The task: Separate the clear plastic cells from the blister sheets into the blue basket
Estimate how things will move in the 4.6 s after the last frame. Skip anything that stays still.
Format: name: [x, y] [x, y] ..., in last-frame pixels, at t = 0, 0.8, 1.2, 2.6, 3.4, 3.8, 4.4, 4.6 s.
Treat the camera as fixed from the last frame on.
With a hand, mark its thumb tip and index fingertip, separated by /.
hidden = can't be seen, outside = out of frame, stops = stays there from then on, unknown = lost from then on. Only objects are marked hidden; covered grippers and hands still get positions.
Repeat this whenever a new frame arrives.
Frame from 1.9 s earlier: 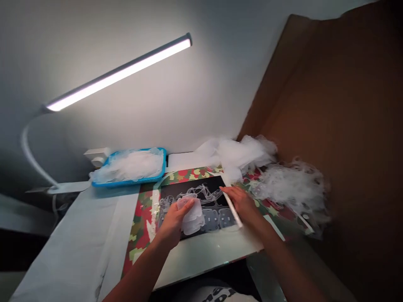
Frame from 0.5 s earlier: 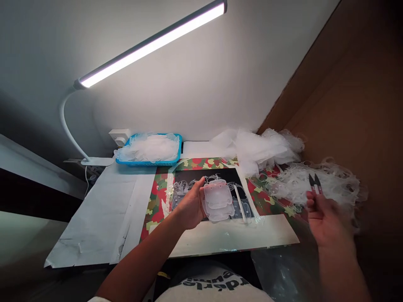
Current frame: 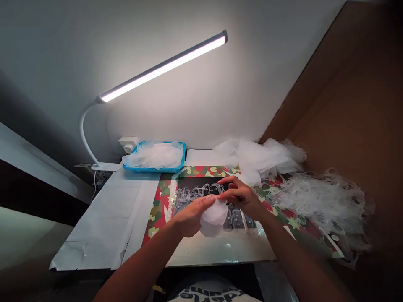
white pen-shaped craft knife: [242, 212] [242, 212] [242, 212] [242, 212] [242, 212] [252, 208] [261, 192] [266, 184]
red thread snips: [232, 194] [233, 194] [222, 193] [255, 193] [275, 197] stops
stack of clear plastic cells: [213, 216] [198, 195] [198, 195] [189, 186] [145, 152] hidden hidden hidden
partly cut clear blister sheet: [198, 196] [198, 196] [198, 196] [198, 196] [198, 196] [198, 196] [215, 198] [211, 196]
left hand: [215, 196]/[225, 201] [212, 190]/[207, 193] [212, 192]/[201, 199] [194, 176]/[193, 179] [149, 139]/[146, 139] [195, 182]/[192, 177] [201, 183]/[208, 177] [212, 225]/[222, 206]
right hand: [226, 197]/[219, 198] [230, 191]/[219, 191] [221, 200]/[214, 186] [247, 192]/[246, 180] [254, 198]/[242, 194] [243, 194]/[239, 194] [228, 166]/[228, 169] [250, 174]/[239, 183]

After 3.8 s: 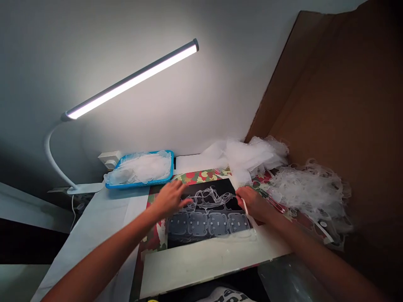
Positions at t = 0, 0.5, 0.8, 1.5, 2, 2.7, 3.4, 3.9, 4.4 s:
white pen-shaped craft knife: [246, 211] [252, 193] [255, 184] [243, 214] [242, 218] [269, 190] [249, 187] [245, 198] [226, 211]
partly cut clear blister sheet: [207, 220] [209, 207] [204, 205] [199, 203] [199, 203] [197, 201] [189, 204] [195, 204] [190, 202]
small bunch of clear plastic cells: hidden hidden hidden hidden hidden [240, 182] [224, 181] hidden hidden
left hand: [187, 191]/[183, 186] [193, 191]/[200, 184] [210, 235]/[217, 212] [215, 241]/[221, 221] [214, 239]/[221, 221] [211, 239]/[221, 221] [219, 220]/[221, 205] [227, 226]/[225, 217] [204, 235]/[209, 218]
right hand: [236, 196]/[232, 197] [218, 169]/[219, 173] [240, 176]/[231, 186] [225, 214]/[227, 214] [226, 218]/[227, 220] [248, 186]/[247, 190] [232, 183]/[232, 186] [230, 188]/[228, 190] [212, 214]/[216, 218]

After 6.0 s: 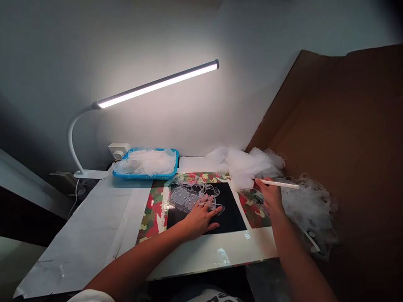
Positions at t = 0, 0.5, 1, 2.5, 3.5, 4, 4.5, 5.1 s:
white pen-shaped craft knife: [278, 184] [260, 190] [231, 198] [259, 186] [195, 207] [189, 224] [275, 187] [234, 199]
partly cut clear blister sheet: [193, 197] [192, 193] [192, 193] [191, 199] [186, 194] [189, 195] [194, 199] [199, 189]
small bunch of clear plastic cells: [243, 180] [224, 189] [195, 205] [233, 182] hidden hidden [238, 178] [196, 207]
left hand: [219, 224]/[221, 208] [222, 223]/[222, 221] [187, 203]/[189, 201] [179, 228]/[186, 212] [179, 227]/[183, 212] [177, 226]/[181, 211] [177, 215]/[180, 214] [183, 196]/[195, 205]
right hand: [255, 177]/[261, 184] [240, 187]/[246, 192] [210, 200]/[214, 206] [246, 177]/[248, 184] [183, 209]/[185, 213] [182, 210]/[180, 215] [250, 176]/[256, 182] [215, 199]/[220, 205]

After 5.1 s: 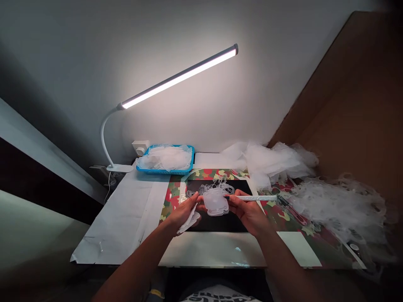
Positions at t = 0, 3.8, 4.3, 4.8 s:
blue plastic basket: [166, 160] outside outside outside
heap of clear plastic cells: [166, 158] outside outside outside
left hand: [200, 191]/[212, 201] outside outside unknown
right hand: [233, 196]/[238, 203] outside/[136, 300] outside outside

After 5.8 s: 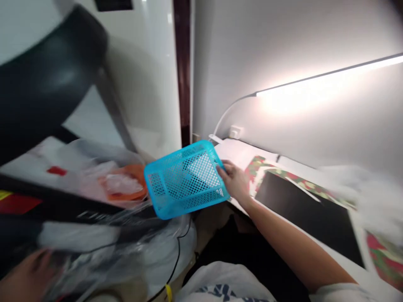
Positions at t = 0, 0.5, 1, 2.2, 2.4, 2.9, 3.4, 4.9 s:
blue plastic basket: [186, 180] [259, 146] [258, 138] stops
full clear blister sheet: hidden hidden hidden [358, 176] [324, 200] [308, 211] [300, 195] [287, 195]
right hand: [220, 168]/[218, 174] [284, 151]/[285, 153] [317, 190]/[311, 185] [355, 186]/[345, 189] [349, 210]/[327, 198] [348, 210]/[353, 209] unknown

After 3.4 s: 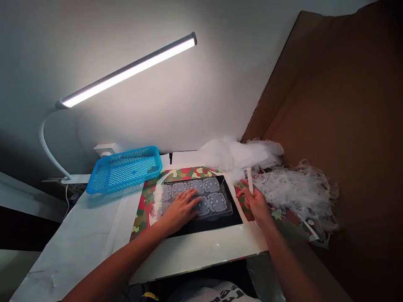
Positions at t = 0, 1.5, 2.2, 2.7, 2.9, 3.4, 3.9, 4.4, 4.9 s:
white pen-shaped craft knife: hidden [250, 184] [242, 194] [251, 192] [242, 187] [249, 194] [238, 219] [235, 222] [233, 242]
full clear blister sheet: [195, 200] [189, 204] [190, 203] [189, 204] [190, 204] [192, 205] [188, 203] stops
left hand: [198, 212]/[202, 200] [222, 203]/[224, 191] [221, 202]/[224, 191] [216, 197]/[217, 183] [193, 199]/[190, 185] [185, 213]/[191, 197] [205, 243]/[215, 224] [205, 242]/[216, 223] [202, 239]/[215, 222]

